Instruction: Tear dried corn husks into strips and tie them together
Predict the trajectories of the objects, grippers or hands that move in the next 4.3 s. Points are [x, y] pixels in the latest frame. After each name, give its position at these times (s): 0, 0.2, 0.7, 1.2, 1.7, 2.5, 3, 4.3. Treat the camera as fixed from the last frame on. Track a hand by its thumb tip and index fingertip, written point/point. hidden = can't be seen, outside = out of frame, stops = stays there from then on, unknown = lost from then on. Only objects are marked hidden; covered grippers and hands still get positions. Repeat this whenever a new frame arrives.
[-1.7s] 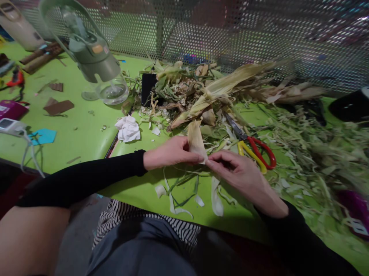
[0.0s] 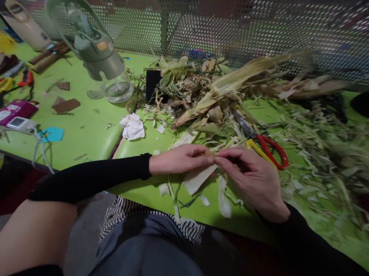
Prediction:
pale corn husk piece: [200, 176] [197, 173] [200, 177] [205, 169] [198, 174] [197, 174] [198, 176] [196, 180]
left hand: [223, 164]/[209, 170] [215, 156]/[209, 164] [214, 154]/[200, 161] [215, 154]/[208, 163] [219, 159]/[208, 161] [216, 159]/[211, 155] [219, 159]/[211, 158] [219, 161]/[210, 163]
right hand: [214, 155]/[213, 155] [213, 156]/[213, 152] [214, 163]/[205, 160] [220, 153]/[218, 156] [214, 160]/[212, 159] [215, 160]/[213, 156] [216, 161]/[213, 159] [216, 164]/[209, 163]

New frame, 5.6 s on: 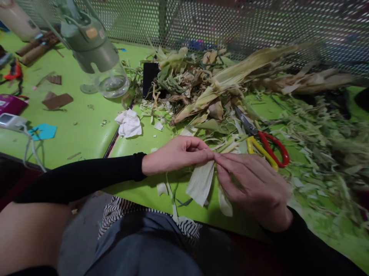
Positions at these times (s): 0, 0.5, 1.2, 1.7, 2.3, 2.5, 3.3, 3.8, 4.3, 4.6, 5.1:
pale corn husk piece: [201, 180] [203, 168] [206, 182] [204, 171] [201, 172] [201, 176] [201, 168] [202, 171] [204, 178] [202, 170] [205, 169]
left hand: [225, 158]/[210, 160] [222, 156]/[214, 158] [226, 159]/[210, 164] [214, 160]/[213, 161] [219, 158]/[209, 162] [225, 161]/[210, 163] [218, 158]/[217, 160] [223, 161]/[211, 163] [225, 165]/[213, 163] [216, 160]/[214, 160] [219, 159]/[214, 160]
right hand: [218, 163]/[208, 159] [217, 160]/[215, 160] [220, 163]/[211, 158] [214, 160]/[216, 159] [218, 160]/[214, 161] [218, 162]/[211, 163] [214, 159]/[215, 158] [216, 160]/[213, 160] [215, 165]/[210, 162] [215, 159]/[215, 158] [216, 159]/[219, 164]

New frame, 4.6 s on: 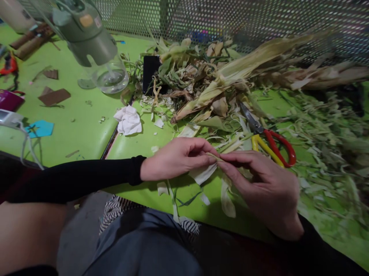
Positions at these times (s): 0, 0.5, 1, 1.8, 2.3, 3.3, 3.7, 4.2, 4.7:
left hand: [219, 159]/[217, 160] [223, 158]/[217, 159] [224, 153]/[214, 156] [224, 146]/[212, 151] [218, 151]/[212, 154] [221, 163]/[211, 159] [214, 159]/[207, 161] [222, 158]/[208, 161] [222, 156]/[211, 160]
right hand: [219, 159]/[218, 157] [219, 159]/[222, 164] [221, 160]/[228, 166] [217, 160]/[221, 156] [216, 161]/[217, 156] [218, 168]/[208, 169] [217, 167]/[209, 169] [215, 168]/[212, 163] [219, 160]/[214, 159]

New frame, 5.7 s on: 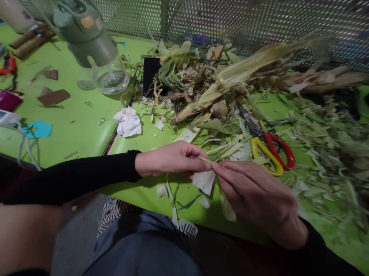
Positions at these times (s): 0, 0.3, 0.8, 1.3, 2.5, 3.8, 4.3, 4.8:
pale corn husk piece: [205, 177] [205, 174] [204, 175] [209, 169] [206, 162] [242, 116] [241, 99] [212, 64]
red and yellow scissors: [261, 136] [261, 136] [261, 136] [261, 136] [261, 136] [268, 134] [268, 138] [254, 142]
left hand: [226, 170]/[212, 172] [215, 166]/[212, 168] [228, 173]/[210, 172] [213, 164]/[208, 164] [209, 166]/[208, 165] [235, 116]/[225, 114] [230, 98]/[224, 98] [206, 65]/[198, 68]
right hand: [220, 174]/[206, 168] [216, 164]/[214, 165] [218, 175]/[207, 169] [213, 163]/[215, 161] [211, 165]/[213, 165] [255, 140]/[268, 144] [269, 147]/[289, 156] [236, 157]/[248, 147]

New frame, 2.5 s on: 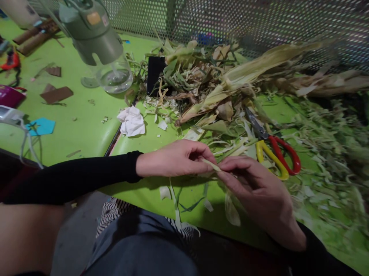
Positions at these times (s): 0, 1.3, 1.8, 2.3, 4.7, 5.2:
pale corn husk piece: [211, 165] [252, 120] [252, 102] [221, 65] [248, 92] [233, 95]
red and yellow scissors: [266, 140] [277, 139] [275, 142] [263, 147] hidden [257, 155]
long thin husk strip: hidden hidden hidden outside hidden [322, 267]
left hand: [215, 169]/[213, 168] [244, 119]/[234, 116] [240, 101]/[234, 100] [216, 65]/[206, 68] [235, 100]/[228, 99] [236, 98]/[225, 98]
right hand: [216, 168]/[218, 168] [261, 143]/[274, 148] [275, 151]/[296, 161] [242, 161]/[255, 151] unknown

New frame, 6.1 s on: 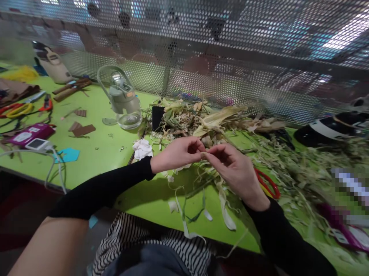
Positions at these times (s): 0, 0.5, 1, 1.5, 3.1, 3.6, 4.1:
pale corn husk piece: [205, 154] [201, 155] [207, 151] [242, 137] [239, 135] hidden hidden
short narrow husk strip: hidden hidden hidden [178, 187] [177, 194] [173, 181] [162, 131]
left hand: [207, 156]/[202, 154] [202, 156]/[200, 156] [199, 149]/[198, 147] [180, 136]/[179, 137] [177, 201]/[173, 202] [170, 177]/[169, 177] [164, 133]/[163, 134]
right hand: [204, 154]/[206, 153] [201, 157]/[201, 156] [210, 152]/[212, 151] [239, 138]/[252, 141] [239, 138]/[246, 139] unknown

